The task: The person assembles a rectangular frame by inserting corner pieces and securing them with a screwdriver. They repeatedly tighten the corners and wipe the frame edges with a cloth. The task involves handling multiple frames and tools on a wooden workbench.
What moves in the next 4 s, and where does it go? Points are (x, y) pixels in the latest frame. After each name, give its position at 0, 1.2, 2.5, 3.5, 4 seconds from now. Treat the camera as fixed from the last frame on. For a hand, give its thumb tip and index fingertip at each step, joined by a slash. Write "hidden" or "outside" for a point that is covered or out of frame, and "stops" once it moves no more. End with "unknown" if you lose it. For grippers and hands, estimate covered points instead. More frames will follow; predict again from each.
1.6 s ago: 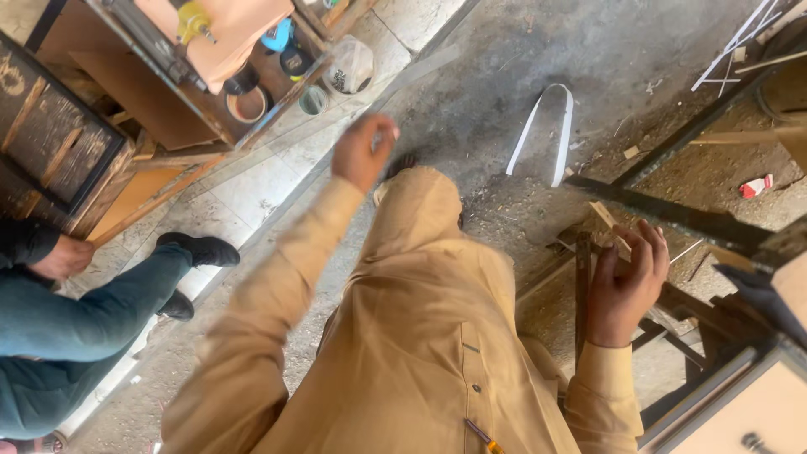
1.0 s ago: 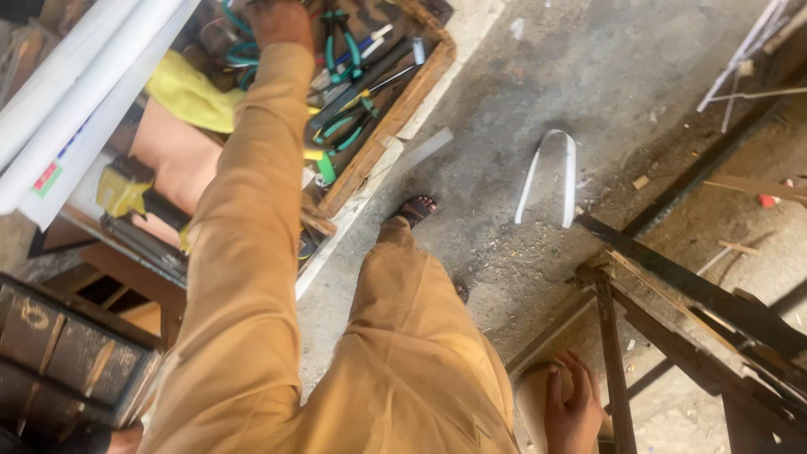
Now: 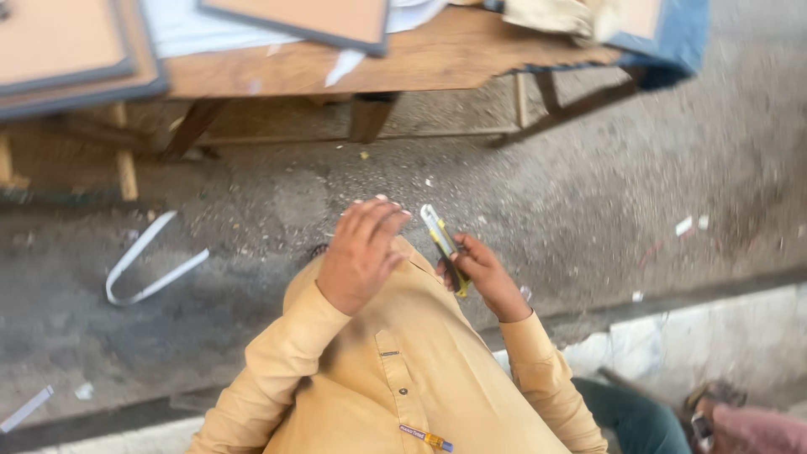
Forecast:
yellow and black utility knife: (445, 250) hidden (534, 80) (567, 18) (535, 40)
roll of black tape: hidden hidden hidden (483, 60) (539, 29)
small dark picture frame: (630, 19) (630, 19) (630, 19) (602, 11) outside
left hand: (402, 254)/(401, 217) (467, 57)/(464, 51) (506, 69)/(474, 67) (488, 60)/(490, 57) (541, 30)/(532, 13)

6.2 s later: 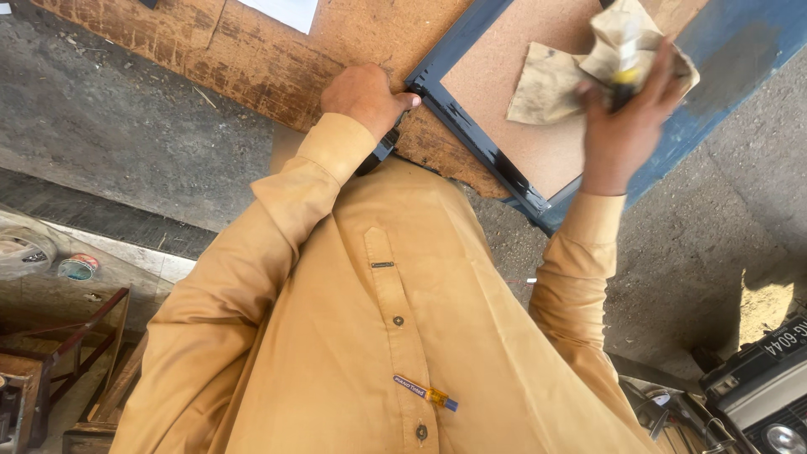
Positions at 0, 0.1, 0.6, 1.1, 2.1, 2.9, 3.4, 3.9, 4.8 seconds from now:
yellow and black utility knife: (624, 73) (636, 78) (472, 12) (476, 53) (484, 129) (566, 102) (592, 173) (510, 182) (553, 131)
roll of black tape: (378, 151) (379, 150) (377, 156) (379, 157) (376, 143) (362, 73) outside hidden hidden
small dark picture frame: (542, 101) (542, 101) (542, 101) (542, 101) (542, 101) (542, 101) (535, 96) (469, 96) (460, 141)
beige cloth rag: (593, 69) (607, 65) (444, 20) hidden hidden hidden hidden hidden hidden
left hand: (420, 100)/(378, 104) (418, 102)/(377, 104) (411, 102)/(375, 105) (415, 105)/(378, 111) (410, 103)/(374, 112) (371, 60)/(366, 58) outside (436, 72)/(427, 60) (374, 165)/(358, 163)
right hand: (601, 76)/(661, 38) (598, 89)/(643, 59) (482, 47)/(485, 22) unknown

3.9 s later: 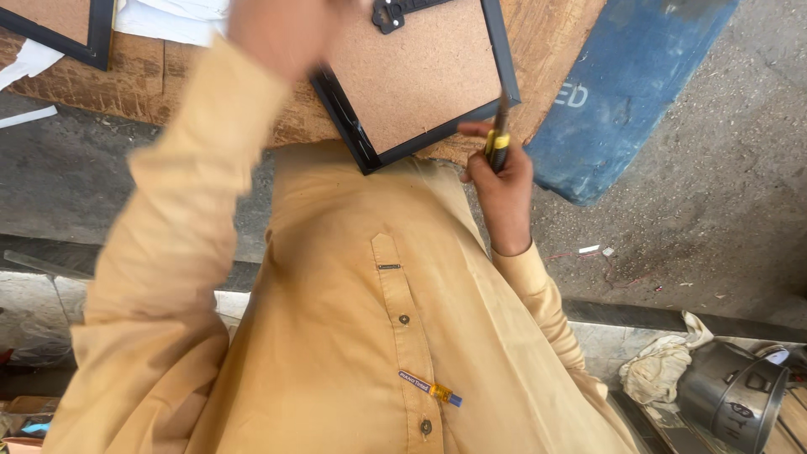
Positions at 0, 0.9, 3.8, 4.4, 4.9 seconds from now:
yellow and black utility knife: (498, 141) (542, 77) hidden (429, 176) (424, 181)
small dark picture frame: (410, 57) (415, 108) stops
left hand: (379, 43)/(367, 34) (361, 160)/(345, 162) (392, 149)/(387, 156) (386, 140)/(393, 149) (396, 145)/(395, 152)
right hand: (469, 149)/(468, 124) (512, 79)/(527, 87) (598, 40)/(615, 48) (434, 197)/(443, 173) (425, 201)/(433, 175)

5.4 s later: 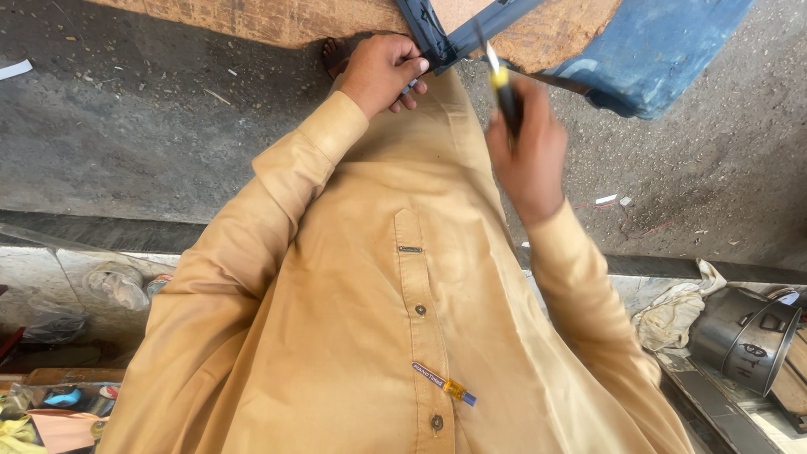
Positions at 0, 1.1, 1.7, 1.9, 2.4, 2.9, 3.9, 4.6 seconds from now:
yellow and black utility knife: (502, 86) outside outside outside outside (491, 1) hidden (701, 34)
roll of black tape: (409, 87) outside outside outside outside (419, 46) (365, 101) (355, 110)
small dark picture frame: (464, 13) (464, 13) outside outside outside outside stops
left hand: (424, 62)/(422, 73) outside unknown
right hand: (496, 108)/(510, 81) outside outside (473, 10)/outside outside (468, 26)/outside outside (641, 62)/(644, 62)

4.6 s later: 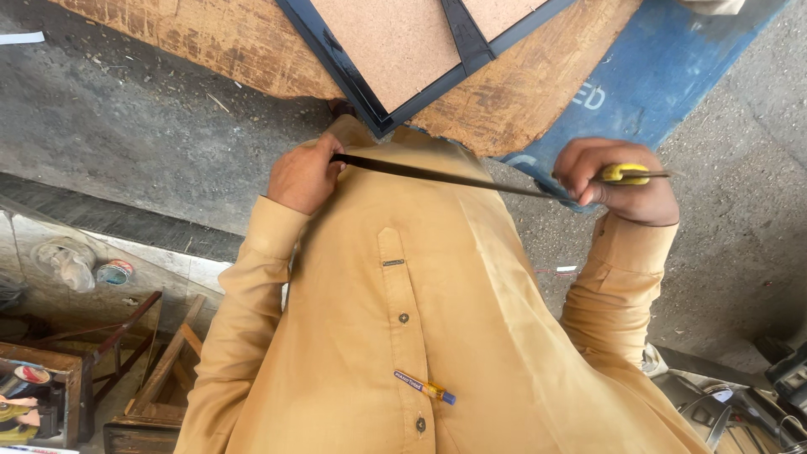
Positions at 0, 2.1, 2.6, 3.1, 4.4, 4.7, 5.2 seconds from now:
yellow and black utility knife: (627, 174) hidden hidden hidden hidden hidden (478, 162)
roll of black tape: (333, 159) (363, 134) (363, 134) (364, 135) (404, 137) (420, 146) (441, 154)
beige cloth rag: (714, 6) hidden hidden (642, 34) (724, 73) stops
left hand: (343, 165)/(335, 154) (373, 135)/(367, 123) (381, 127)/(364, 128) (382, 127)/(369, 129) (422, 111)/(416, 121) (432, 127)/(428, 131) (451, 146)/(449, 147)

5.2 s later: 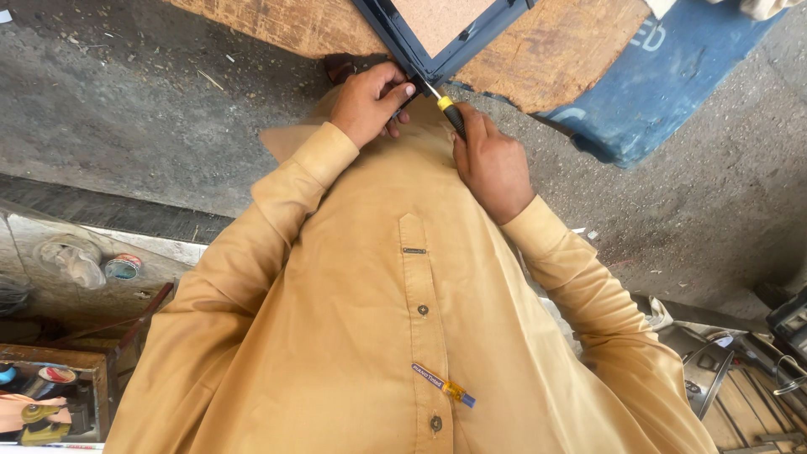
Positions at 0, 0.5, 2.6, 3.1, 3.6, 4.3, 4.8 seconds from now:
yellow and black utility knife: (448, 108) (471, 105) outside outside outside hidden outside
roll of black tape: (403, 101) (410, 75) hidden hidden outside outside outside
left hand: (414, 90)/(413, 93) (420, 60)/(417, 66) outside unknown
right hand: (461, 138)/(468, 105) (478, 137)/(485, 102) outside outside outside outside outside

